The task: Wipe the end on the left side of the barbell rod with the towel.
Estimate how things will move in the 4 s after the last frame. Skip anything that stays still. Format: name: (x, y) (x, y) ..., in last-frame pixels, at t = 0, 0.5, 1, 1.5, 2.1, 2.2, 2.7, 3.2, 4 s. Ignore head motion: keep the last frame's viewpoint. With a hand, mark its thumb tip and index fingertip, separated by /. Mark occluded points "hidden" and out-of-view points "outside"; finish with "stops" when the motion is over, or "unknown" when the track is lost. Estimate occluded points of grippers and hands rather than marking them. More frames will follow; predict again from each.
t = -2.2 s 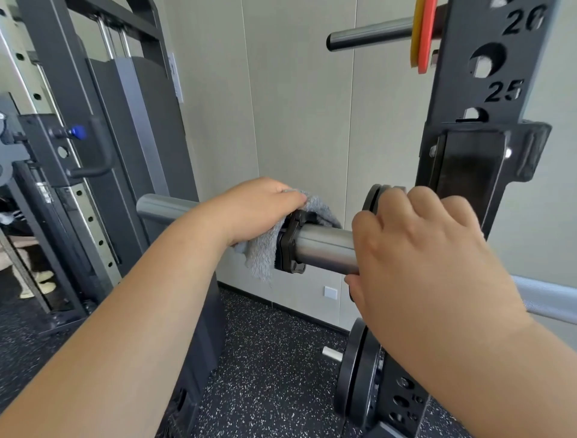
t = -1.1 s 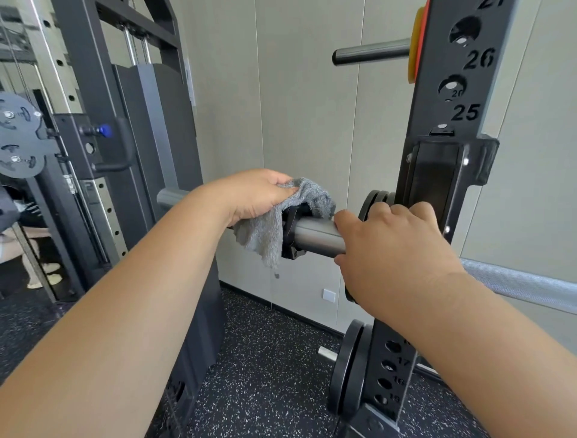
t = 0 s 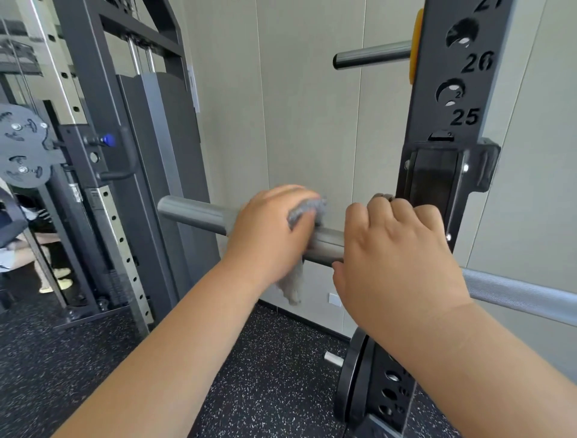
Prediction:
gray towel: (305, 211) (341, 221) (349, 226) (346, 230) (360, 270) (361, 276) (381, 228) (390, 242) (396, 208)
steel barbell with black collar: (330, 246) (349, 254) (495, 290) (502, 291) (547, 303) (547, 303) outside outside outside
left hand: (306, 211)/(312, 217) (323, 222)/(320, 223) (337, 218)/(326, 240) (335, 241)/(339, 229) (370, 205)/(357, 229) (368, 205)/(353, 228) (368, 210)/(366, 248) (367, 234)/(379, 242) (388, 186)/(373, 218)
right hand: (357, 263)/(367, 246) (372, 277)/(379, 249) (375, 286)/(373, 230) (373, 283)/(380, 216) (378, 285)/(415, 222) (385, 285)/(419, 238) (427, 273)/(495, 298) (423, 293)/(492, 302) (417, 296)/(497, 298)

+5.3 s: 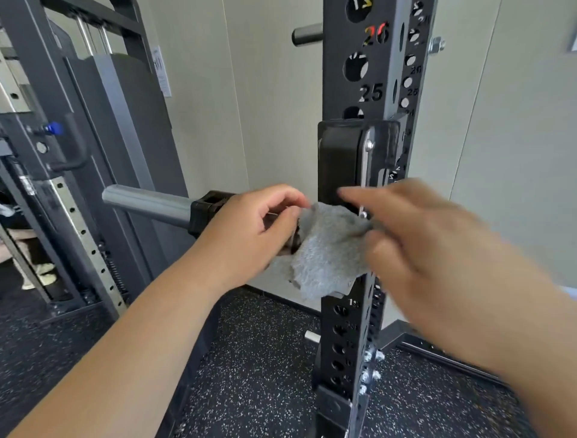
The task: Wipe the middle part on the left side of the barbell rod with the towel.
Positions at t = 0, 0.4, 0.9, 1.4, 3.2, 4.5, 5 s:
gray towel: (326, 248) (363, 243) (314, 240) (349, 255) (380, 274) hidden hidden
steel barbell with black collar: (171, 208) (328, 245) (173, 213) (318, 243) (342, 249) (306, 239) (326, 245)
left hand: (298, 208)/(313, 212) (295, 197)/(305, 215) (290, 199)/(290, 224) (290, 200)/(300, 219) (307, 198)/(287, 221) (286, 199)/(300, 221) (297, 205)/(298, 214)
right hand: (369, 228)/(340, 204) (370, 231)/(414, 272) (321, 206)/(317, 242) (358, 226)/(378, 257) (361, 243)/(362, 244) unknown

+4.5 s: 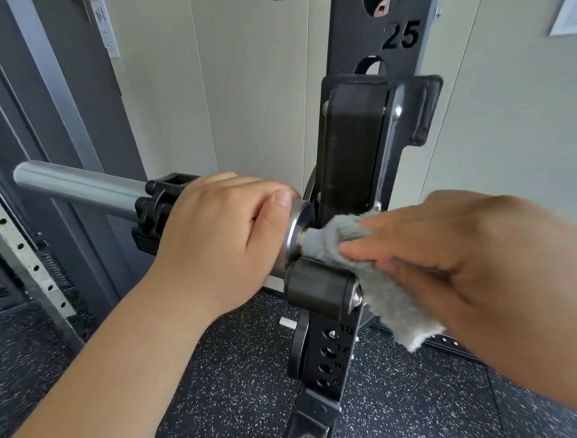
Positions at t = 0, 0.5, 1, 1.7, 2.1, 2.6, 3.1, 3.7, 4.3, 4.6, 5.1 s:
gray towel: hidden hidden (443, 308) (363, 253) (489, 297) (497, 298) (526, 303) (474, 295) (565, 315) outside outside
steel barbell with black collar: (307, 241) (335, 250) (348, 252) (327, 245) (406, 268) (422, 271) (432, 271) outside outside outside outside
left hand: (279, 186)/(293, 214) (296, 194)/(292, 205) (299, 201)/(300, 209) (322, 181)/(279, 220) (328, 165)/(311, 196) (373, 210)/(350, 220) (354, 213)/(345, 245) (351, 236)/(338, 253) (465, 275)/(462, 294) (485, 288)/(485, 302) (489, 281)/(474, 291)

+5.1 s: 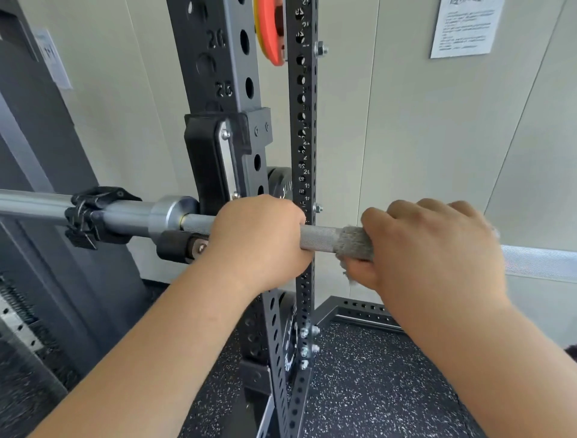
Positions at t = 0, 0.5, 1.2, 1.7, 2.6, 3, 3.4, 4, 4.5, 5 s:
gray towel: (353, 245) (393, 248) (392, 249) (401, 250) (428, 254) (400, 250) (397, 259) (417, 252) (396, 256) (406, 255)
steel barbell with black collar: (523, 262) (353, 242) outside outside outside outside outside (365, 243) stops
left hand: (300, 235)/(283, 240) (315, 234)/(296, 244) (344, 251)/(331, 251) (333, 240)/(323, 254) (339, 229)/(328, 248) (342, 218)/(333, 241) (343, 214)/(335, 238) (336, 220)/(335, 237) (341, 231)/(333, 242) (346, 218)/(329, 235)
right hand: (353, 259)/(387, 251) (387, 269)/(433, 257) (428, 264)/(433, 254) (442, 261)/(451, 254) (424, 255)/(472, 255) (383, 214)/(453, 252) (377, 231)/(446, 256) (372, 250)/(424, 257) (376, 223)/(439, 257) (394, 215)/(449, 254)

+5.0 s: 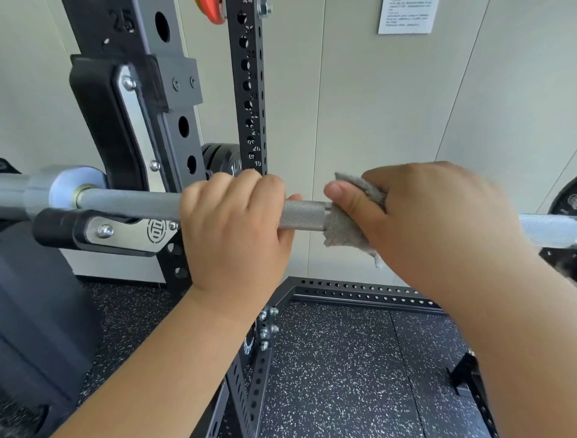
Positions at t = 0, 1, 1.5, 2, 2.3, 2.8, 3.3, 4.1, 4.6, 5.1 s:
gray towel: (347, 224) (344, 227) (377, 239) (397, 228) (365, 230) (395, 238) (396, 230) (444, 232) (423, 224) (451, 223)
steel barbell with black collar: (305, 216) (308, 216) (317, 217) (334, 222) (325, 219) (346, 221) (352, 219) (376, 221) (363, 219) (388, 220)
left hand: (285, 188)/(266, 207) (291, 180)/(281, 211) (307, 228)/(278, 230) (317, 211)/(284, 220) (307, 221)/(303, 214) (305, 205)/(303, 213) (307, 212)/(303, 213) (342, 222)/(331, 223) (343, 220)/(323, 225) (386, 236)/(370, 223)
right hand: (332, 178)/(390, 221) (325, 181)/(395, 221) (360, 204)/(379, 221) (368, 212)/(394, 230) (346, 186)/(407, 224) (384, 200)/(394, 218) (409, 198)/(414, 211) (460, 223)/(439, 199) (446, 226)/(422, 200) (456, 221)/(476, 219)

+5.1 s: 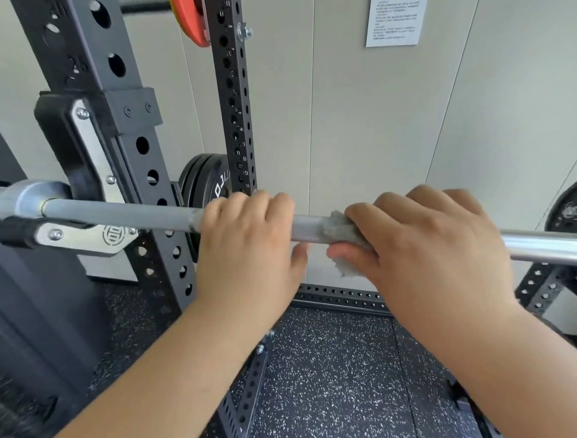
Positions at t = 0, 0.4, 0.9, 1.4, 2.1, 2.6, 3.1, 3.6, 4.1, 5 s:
gray towel: (343, 231) (368, 236) (398, 254) (291, 245) (107, 246) (118, 250) (157, 220) (214, 302) (278, 408) outside
steel barbell with black collar: (308, 228) (310, 232) (321, 230) (258, 219) (319, 218) (344, 217) (368, 216) stops
left hand: (303, 242)/(284, 231) (291, 225)/(269, 234) (286, 233)/(269, 240) (186, 228)/(153, 197) (53, 207)/(43, 168) (39, 208)/(69, 193) (50, 220)/(82, 209) (177, 266)/(184, 233) (279, 373)/(271, 382) outside
right hand: (338, 230)/(371, 228) (348, 234)/(406, 237) (406, 206)/(430, 232) (282, 218)/(332, 231) (79, 212)/(121, 208) (83, 215)/(134, 208) (175, 233)/(179, 219) (216, 280)/(230, 269) (275, 359)/(298, 357) outside

